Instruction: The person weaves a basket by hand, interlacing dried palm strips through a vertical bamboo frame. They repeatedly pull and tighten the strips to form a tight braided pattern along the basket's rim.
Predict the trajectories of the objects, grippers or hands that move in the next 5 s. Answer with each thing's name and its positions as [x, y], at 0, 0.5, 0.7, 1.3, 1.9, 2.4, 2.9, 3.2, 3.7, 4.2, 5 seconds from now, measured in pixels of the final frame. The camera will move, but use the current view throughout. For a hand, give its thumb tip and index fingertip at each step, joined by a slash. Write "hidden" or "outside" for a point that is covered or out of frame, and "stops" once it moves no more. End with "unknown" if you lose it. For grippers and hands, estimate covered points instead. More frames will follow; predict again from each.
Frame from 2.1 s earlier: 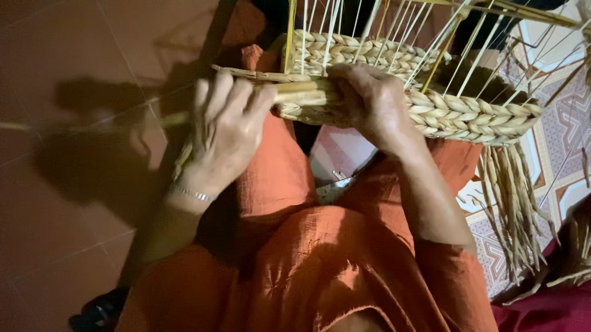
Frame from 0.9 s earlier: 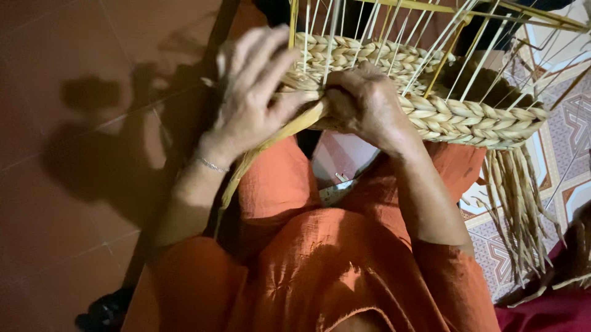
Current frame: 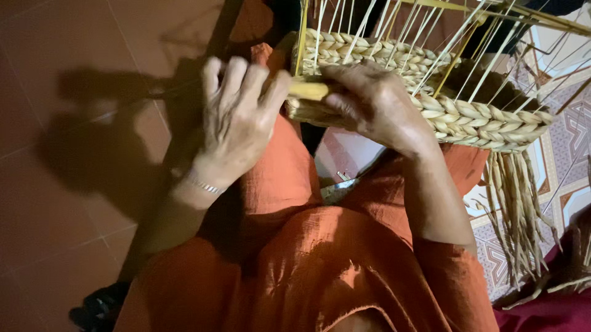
woven basket with upright frame: [417, 79] [425, 80] [429, 79] [424, 77] [419, 78] [404, 78] [402, 77] [412, 76] [414, 75] [417, 78] [415, 84]
long wide dried palm strip: [295, 89] [242, 49] [254, 62] [277, 72] [284, 75] [246, 76] [231, 90] [221, 99] [264, 119] [276, 118] [256, 117]
thin dried palm strip: [250, 95] [212, 102] [311, 102] [269, 145] [260, 150] [315, 120] [263, 77] [296, 31] [322, 14] [313, 20] [244, 74]
left hand: [274, 81]/[277, 69] [312, 67]/[315, 59] [309, 69]/[310, 69] [282, 71]/[277, 48] [275, 62]/[257, 58] [305, 146]/[302, 124] [255, 68]/[253, 54] [290, 75]/[292, 63] [301, 60]/[310, 57] [297, 63]/[305, 39] [192, 42]/[214, 53]
right hand: [331, 93]/[325, 71] [341, 80]/[341, 76] [342, 75]/[341, 76] [323, 83]/[333, 86] [327, 62]/[336, 55] [323, 65]/[318, 60] [300, 94]/[309, 71] [313, 70]/[321, 56] [318, 74]/[313, 61] [309, 78]/[304, 67] [420, 130]/[420, 123]

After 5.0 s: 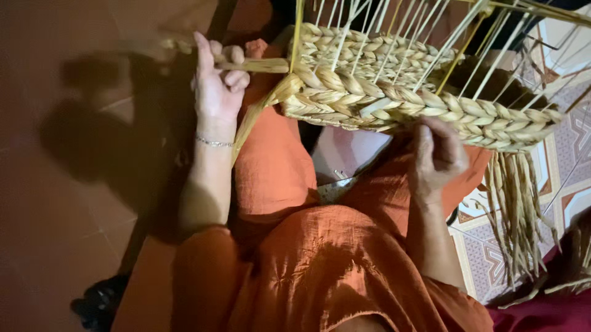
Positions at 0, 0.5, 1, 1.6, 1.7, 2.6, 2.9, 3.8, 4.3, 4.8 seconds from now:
woven basket with upright frame: [420, 78] [429, 80] [422, 76] [408, 74] [409, 73] [413, 73] [419, 73] [422, 63] [410, 68] [417, 65]
long wide dried palm strip: [257, 111] [257, 111] [248, 107] [201, 32] [201, 32] outside outside outside [381, 128] [402, 95]
thin dried palm strip: [245, 65] [338, 88] [332, 78] [326, 69] [326, 67] [348, 110] [355, 124] stops
left hand: [190, 31]/[214, 44] [319, 91]/[320, 77] [303, 124]/[295, 109] [283, 67]/[275, 61] [279, 60]/[273, 50] [305, 64]/[313, 53] [305, 63]/[315, 48] [294, 49]/[296, 33] [298, 44]/[292, 55] [296, 48]/[294, 32]
right hand: [424, 126]/[424, 119] [364, 94]/[343, 92] [351, 72]/[348, 67] [334, 79]/[358, 89] [336, 82]/[359, 90] [306, 126]/[332, 122] [331, 51]/[330, 37] [378, 56]/[286, 61] [422, 156]/[426, 157] [459, 120]/[465, 122]

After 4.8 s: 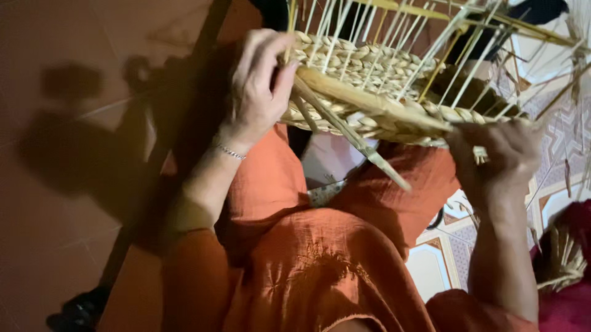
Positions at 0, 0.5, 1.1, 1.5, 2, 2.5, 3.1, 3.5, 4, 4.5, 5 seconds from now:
woven basket with upright frame: [411, 83] [416, 89] [408, 87] [412, 92] [408, 94] [413, 90] [415, 93] [418, 89] [423, 85] [414, 86] [415, 87]
long wide dried palm strip: [397, 111] [464, 77] [441, 136] [421, 124] [421, 124] [421, 124] [438, 171] [383, 122] [414, 102] [427, 84] [466, 100]
thin dried palm strip: [356, 140] [343, 132] [331, 133] [319, 112] [334, 89] [346, 72] [429, 106] stops
left hand: [296, 64]/[294, 49] [328, 81]/[328, 75] [326, 73]/[320, 76] [320, 44]/[320, 41] [295, 75]/[317, 65] [323, 76]/[322, 78] [319, 68]/[319, 72] [314, 59]/[336, 40] [311, 76]/[336, 68] [343, 89]/[342, 80] [323, 99]/[315, 100]
right hand: [451, 135]/[457, 137] [358, 117]/[360, 109] [339, 102]/[338, 96] [312, 142]/[336, 123] [362, 93]/[349, 79] [350, 71]/[349, 63] [347, 95]/[360, 94] [375, 111]/[391, 95] [400, 100]/[410, 99] [390, 79]/[390, 73] [365, 77]/[384, 84]

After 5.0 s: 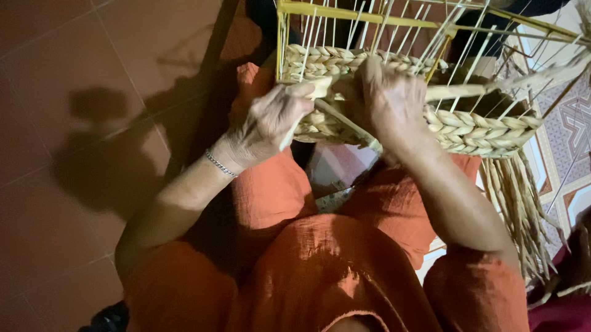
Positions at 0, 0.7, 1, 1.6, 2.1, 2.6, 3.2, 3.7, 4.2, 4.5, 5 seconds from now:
woven basket with upright frame: [402, 83] [402, 84] [396, 81] [397, 81] [395, 84] [397, 89] [382, 111] [375, 96] [393, 87] [389, 85] [386, 78]
long wide dried palm strip: [452, 91] [515, 118] [515, 118] [515, 118] [515, 118] [405, 154] [444, 171] [419, 171] [437, 142] [384, 140] [425, 163]
thin dried palm strip: [356, 129] [409, 110] [382, 111] [356, 89] [368, 97] [359, 111] [350, 125] [326, 117] [356, 101] [356, 98] hidden
long tapered dried palm strip: hidden hidden hidden hidden hidden hidden hidden [504, 187] [536, 125] [389, 117] [420, 102]
left hand: [310, 104]/[301, 105] [335, 76]/[321, 9] [321, 66]/[322, 52] [324, 103]/[332, 90] [326, 92]/[343, 71] [323, 93]/[324, 93] [314, 91]/[312, 87] [290, 90]/[288, 81] [298, 98]/[304, 91] [308, 93]/[306, 93] [305, 106]/[293, 111]
right hand: [352, 77]/[372, 83] [426, 107]/[404, 100] [409, 131]/[396, 116] [385, 70]/[386, 80] [395, 100]/[402, 98] [363, 118]/[387, 126] [464, 193]/[468, 203] [462, 144]/[469, 146] [544, 135]/[544, 139] [390, 115]/[406, 117] [331, 93]/[352, 103]

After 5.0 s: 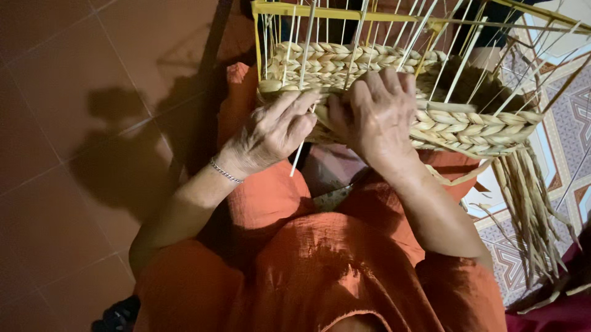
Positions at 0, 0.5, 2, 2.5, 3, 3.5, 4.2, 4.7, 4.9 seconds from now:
long wide dried palm strip: [434, 173] [411, 160] [383, 173] [422, 135] [491, 92] [486, 110] [492, 125] stops
long tapered dried palm strip: [429, 105] [391, 108] [457, 152] [424, 170] [399, 185] [397, 164] [401, 156] [441, 134] [442, 128]
left hand: [309, 112]/[296, 117] [314, 70]/[336, 45] [333, 81]/[342, 62] [349, 86]/[360, 90] [348, 120]/[343, 111] [350, 114]/[344, 115] [359, 78]/[374, 52] [352, 114]/[363, 97] [349, 115]/[354, 104]
right hand: [336, 96]/[357, 107] [366, 130]/[384, 115] [362, 117]/[389, 109] [383, 143]/[383, 126] [395, 80]/[391, 82] [371, 99]/[400, 97] [384, 189]/[379, 199] [364, 125]/[373, 127] [359, 116]/[369, 135]

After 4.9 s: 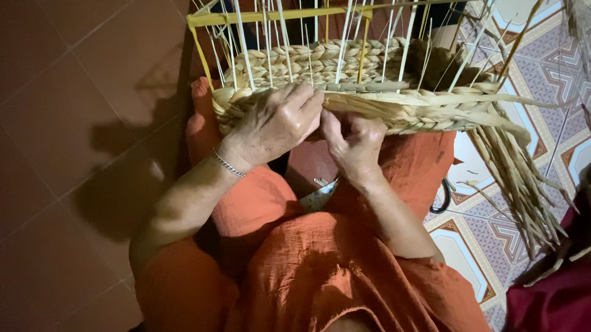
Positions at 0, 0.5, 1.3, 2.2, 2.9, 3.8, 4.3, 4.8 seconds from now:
long tapered dried palm strip: [406, 111] [391, 183] [445, 86] [412, 78] [442, 136] [432, 45] [367, 12] [359, 5]
left hand: [313, 111]/[314, 100] [325, 95]/[331, 85] [333, 121]/[338, 99] [327, 99]/[335, 81] [327, 81]/[328, 78] [330, 89]/[340, 72] [333, 81]/[336, 83] [250, 80]/[261, 67]
right hand: [327, 110]/[340, 128] [303, 180]/[303, 168] [378, 81]/[383, 73] [388, 78]/[387, 72] [365, 106]/[373, 107] [381, 78]/[393, 72] [349, 63]/[345, 34] [376, 66]/[367, 57]

